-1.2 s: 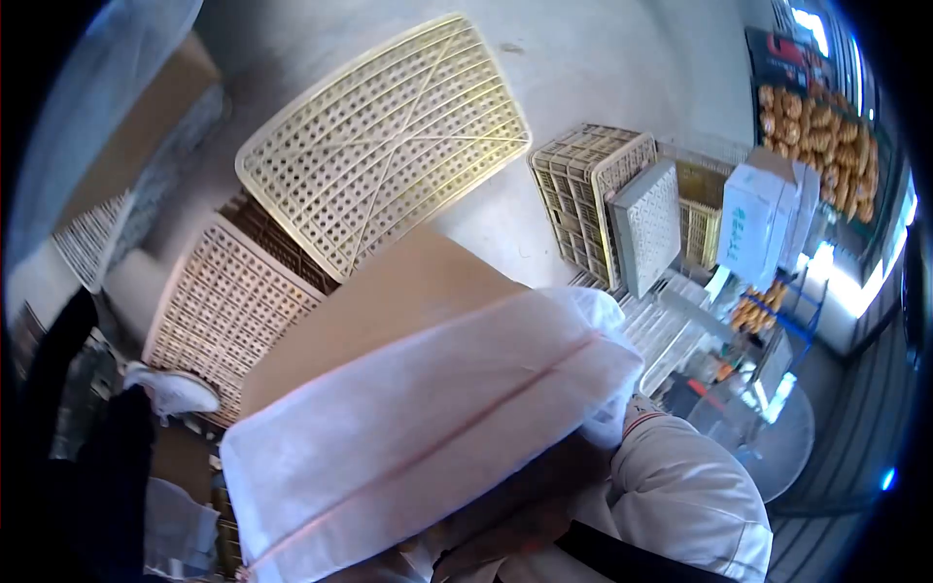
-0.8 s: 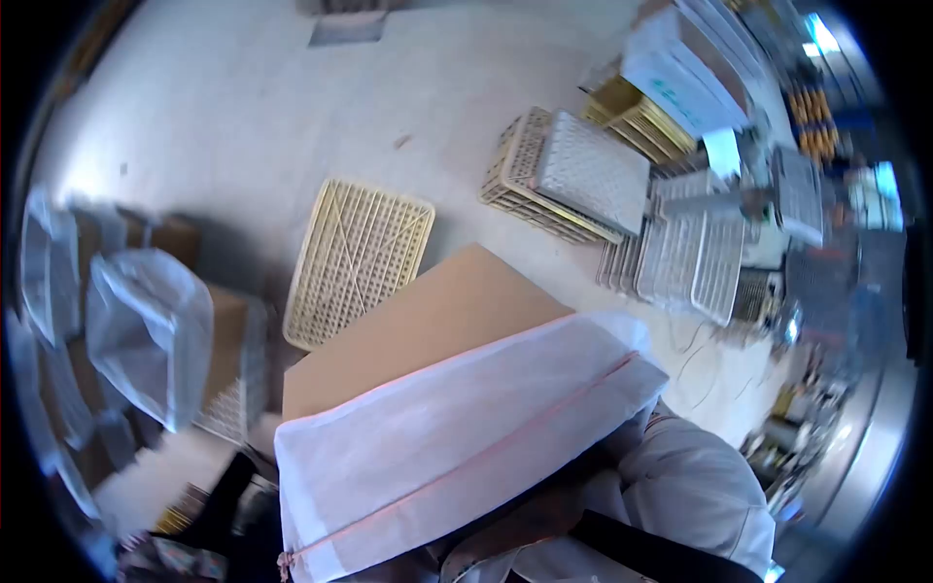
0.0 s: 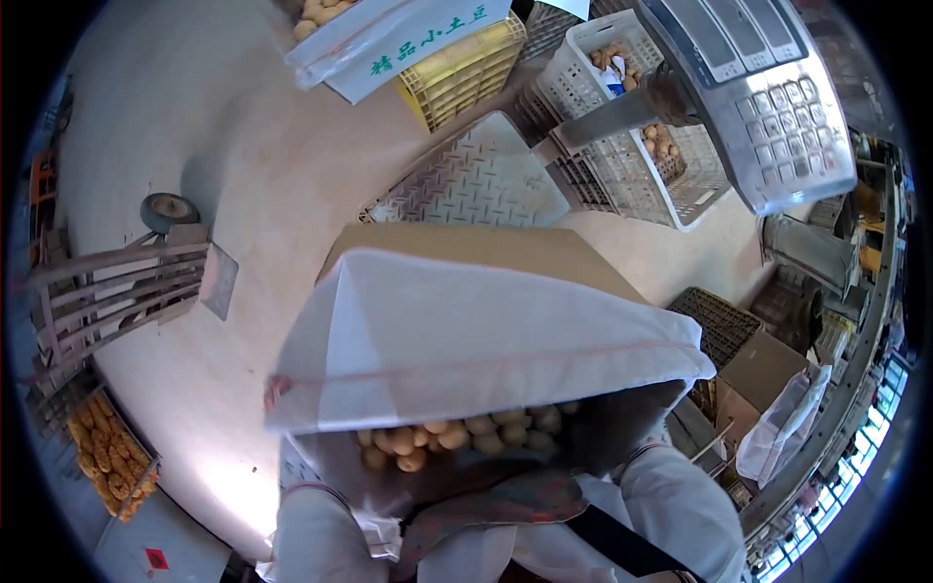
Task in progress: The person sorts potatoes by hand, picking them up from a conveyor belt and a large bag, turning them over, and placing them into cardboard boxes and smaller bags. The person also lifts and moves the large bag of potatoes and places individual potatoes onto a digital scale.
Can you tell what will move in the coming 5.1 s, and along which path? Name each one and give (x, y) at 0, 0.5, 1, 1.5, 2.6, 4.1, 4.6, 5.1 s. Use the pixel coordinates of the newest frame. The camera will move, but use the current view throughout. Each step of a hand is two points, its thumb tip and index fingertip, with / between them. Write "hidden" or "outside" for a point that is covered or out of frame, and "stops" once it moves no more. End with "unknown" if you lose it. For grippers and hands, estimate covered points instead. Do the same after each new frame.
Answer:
white-lined cardboard box of potatoes: (481, 376) (435, 276) (464, 226) stops
handful of small yellow potatoes: hidden hidden hidden hidden hidden (262, 267) (256, 239) (218, 212)
right hand: (601, 387)/(598, 396) (528, 368)/(522, 377) (544, 376)/(532, 387) (400, 440)/(390, 437) (433, 198)/(472, 198) (511, 189)/(525, 166) (271, 257)/(324, 236) (223, 218)/(312, 189)

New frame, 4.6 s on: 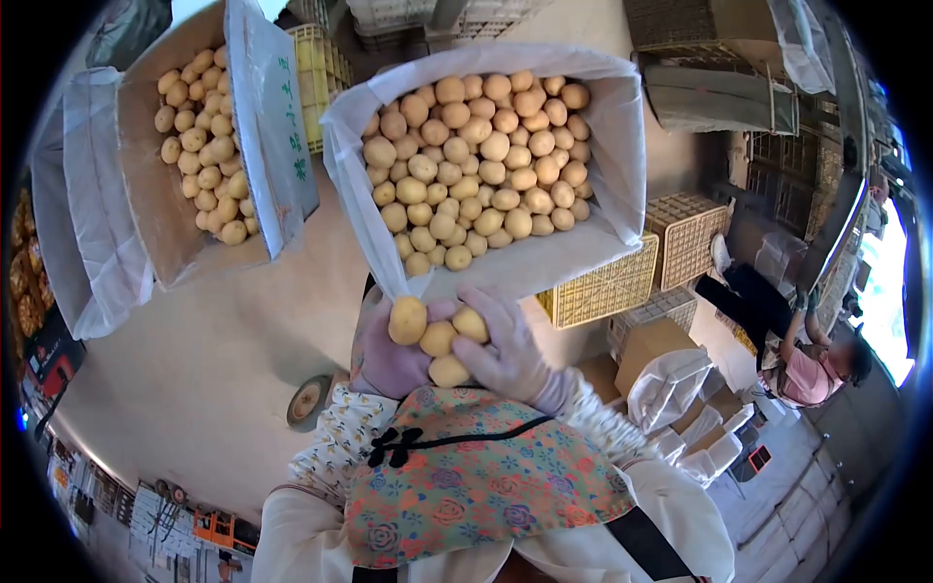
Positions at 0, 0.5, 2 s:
handful of small yellow potatoes: (440, 338) (428, 361) hidden
left hand: (388, 298)/(450, 309) (371, 309)/(458, 309) (378, 284)/(405, 276)
right hand: (464, 333)/(470, 287) (442, 360)/(458, 289) (531, 210)/(542, 191)

